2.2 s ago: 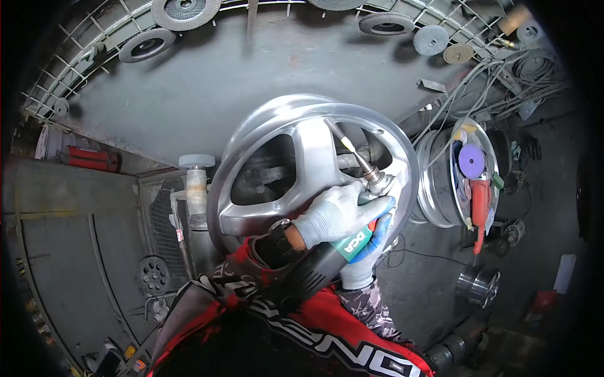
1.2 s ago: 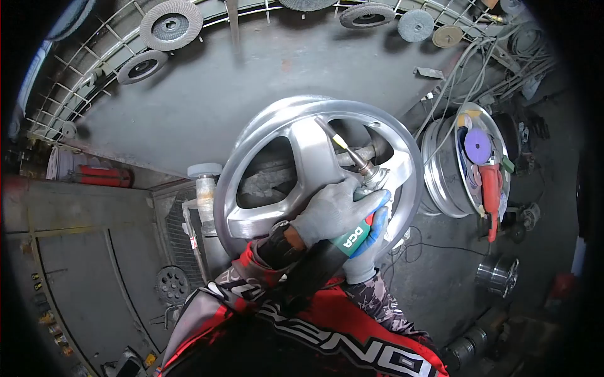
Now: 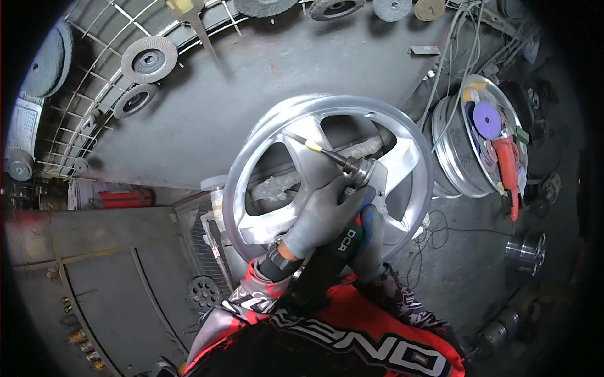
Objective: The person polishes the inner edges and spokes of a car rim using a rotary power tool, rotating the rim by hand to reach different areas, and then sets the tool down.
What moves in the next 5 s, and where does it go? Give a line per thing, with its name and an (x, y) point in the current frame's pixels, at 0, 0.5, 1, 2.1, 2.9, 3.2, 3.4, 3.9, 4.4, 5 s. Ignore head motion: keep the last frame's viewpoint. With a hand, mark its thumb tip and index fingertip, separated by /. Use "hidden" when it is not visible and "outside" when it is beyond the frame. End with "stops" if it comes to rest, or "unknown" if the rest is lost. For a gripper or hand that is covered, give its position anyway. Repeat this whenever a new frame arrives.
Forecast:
green and black rotary grinder: (346, 237) (345, 235) (361, 233) (347, 234) (352, 234) (358, 230) (371, 234) (440, 260) (453, 270) (399, 239)
left hand: (367, 189)/(355, 184) (361, 188)/(356, 180) (383, 187)/(372, 186) (362, 185)/(356, 179) (375, 187)/(367, 183) (375, 180)/(372, 174) (394, 190)/(386, 193) (270, 174)/(245, 156) (241, 191)/(229, 199) (282, 268)/(278, 276)
right hand: (368, 206)/(355, 190) (363, 207)/(358, 187) (390, 202)/(369, 188) (361, 202)/(363, 182) (375, 202)/(369, 186) (382, 195)/(368, 184) (394, 207)/(381, 194) (466, 254)/(443, 235) (483, 263)/(461, 244) (435, 220)/(402, 203)

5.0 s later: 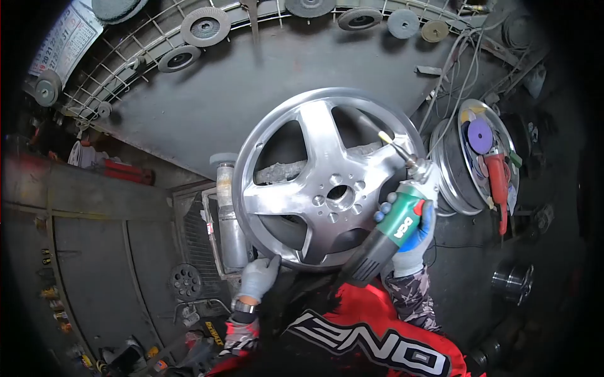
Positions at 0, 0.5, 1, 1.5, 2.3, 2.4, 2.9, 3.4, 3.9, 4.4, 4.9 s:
green and black rotary grinder: (400, 218) (379, 197) (378, 197) (378, 200) (377, 191) (383, 186) (384, 183) (387, 187) (383, 200) (381, 201) (374, 202)
left hand: (279, 250)/(272, 260) (394, 150)/(390, 158) (390, 154)/(379, 155) (391, 158)/(384, 156) (379, 145)/(369, 145) (383, 139)/(374, 140) (380, 139)/(371, 142) (388, 147)/(373, 150) (388, 150)/(380, 156) (386, 157)/(378, 161) (385, 167)/(373, 159)
right hand: (433, 200)/(403, 184) (406, 168)/(387, 156) (402, 167)/(385, 156) (401, 172)/(384, 161) (397, 157)/(380, 149) (399, 151)/(382, 143) (397, 148)/(378, 139) (403, 154)/(381, 140) (403, 162)/(380, 152) (399, 166)/(375, 160) (394, 169)/(368, 163)

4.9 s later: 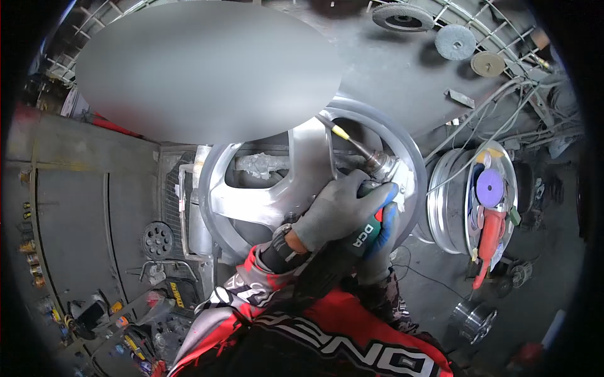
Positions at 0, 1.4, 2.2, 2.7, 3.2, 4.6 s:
green and black rotary grinder: (361, 234) (367, 236) (370, 235) (421, 273) (419, 281) (384, 230)
left hand: (385, 202)/(374, 186) (392, 201)/(386, 189) (397, 194)/(386, 190) (246, 139)/(224, 127) (225, 178)/(216, 175) (410, 186)/(394, 182)
right hand: (393, 203)/(366, 185) (403, 212)/(379, 190) (398, 214)/(382, 197) (453, 271)/(434, 243) (452, 277)/(434, 254) (417, 202)/(398, 182)

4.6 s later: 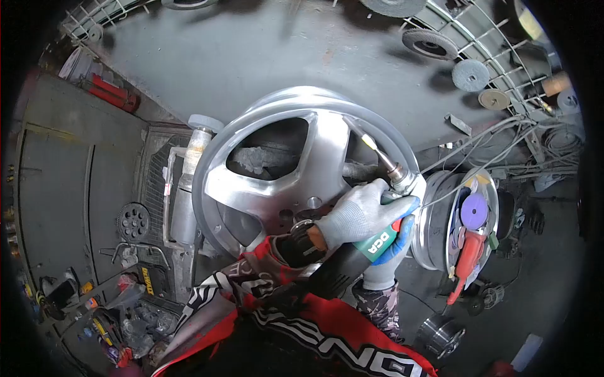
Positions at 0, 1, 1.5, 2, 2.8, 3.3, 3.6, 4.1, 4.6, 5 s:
left hand: (407, 201)/(390, 195) (402, 197)/(389, 189) (401, 199)/(389, 190) (401, 197)/(390, 187) (397, 194)/(389, 186) (401, 198)/(389, 195) (404, 197)/(399, 190) (404, 195)/(395, 187) (410, 208)/(392, 199) (397, 203)/(378, 195)
right hand: (410, 217)/(393, 196) (409, 215)/(397, 189) (412, 215)/(396, 190) (411, 215)/(396, 191) (394, 213)/(388, 193) (406, 215)/(393, 194) (406, 215)/(393, 193) (409, 212)/(399, 187) (409, 219)/(396, 197) (403, 217)/(386, 193)

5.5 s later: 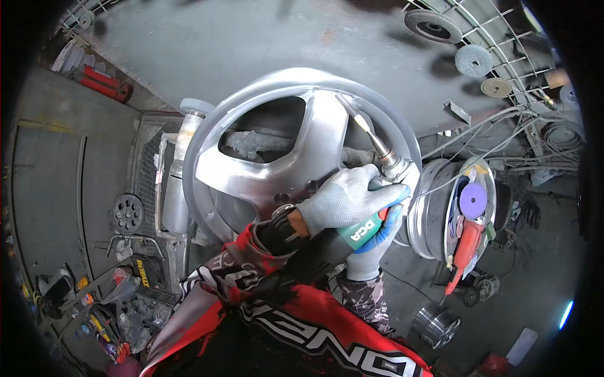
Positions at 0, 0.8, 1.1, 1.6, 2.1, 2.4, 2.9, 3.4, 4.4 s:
green and black rotary grinder: (360, 229) (358, 227) (348, 224) (346, 225) (355, 229) (345, 223) (362, 250) (406, 298) (368, 229)
left hand: (398, 188)/(382, 184) (394, 185)/(379, 185) (374, 193)/(376, 180) (385, 183)/(374, 176) (391, 189)/(377, 184) (374, 181)/(368, 172) (395, 218)/(385, 204) (243, 114)/(221, 110) (292, 204)/(285, 186)
right hand: (394, 206)/(381, 181) (390, 203)/(373, 183) (379, 198)/(362, 183) (383, 202)/(363, 183) (392, 208)/(373, 188) (378, 200)/(367, 181) (399, 235)/(383, 211) (435, 301)/(426, 276) (406, 220)/(378, 199)

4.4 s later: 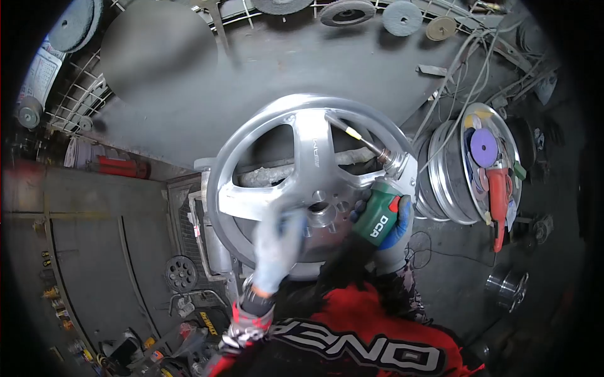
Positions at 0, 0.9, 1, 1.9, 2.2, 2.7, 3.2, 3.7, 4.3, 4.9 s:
green and black rotary grinder: (377, 215) (377, 220) (369, 219) (374, 212) (370, 208) (373, 217) (371, 217) (363, 219) stops
left hand: (298, 215)/(289, 203) (389, 180)/(382, 181) (383, 177)/(376, 179) (375, 177)/(378, 162) (375, 167)/(372, 161) (387, 176)/(373, 179) (379, 183)/(384, 175) (373, 174)/(368, 181) (378, 178)/(367, 187) (383, 184)/(368, 185)
right hand: (409, 194)/(376, 185) (404, 190)/(376, 178) (400, 190)/(370, 178) (387, 179)/(380, 168) (384, 177)/(380, 163) (400, 188)/(376, 177) (392, 187)/(376, 183) (377, 193)/(371, 184) (385, 193)/(369, 193) (385, 198)/(369, 187)

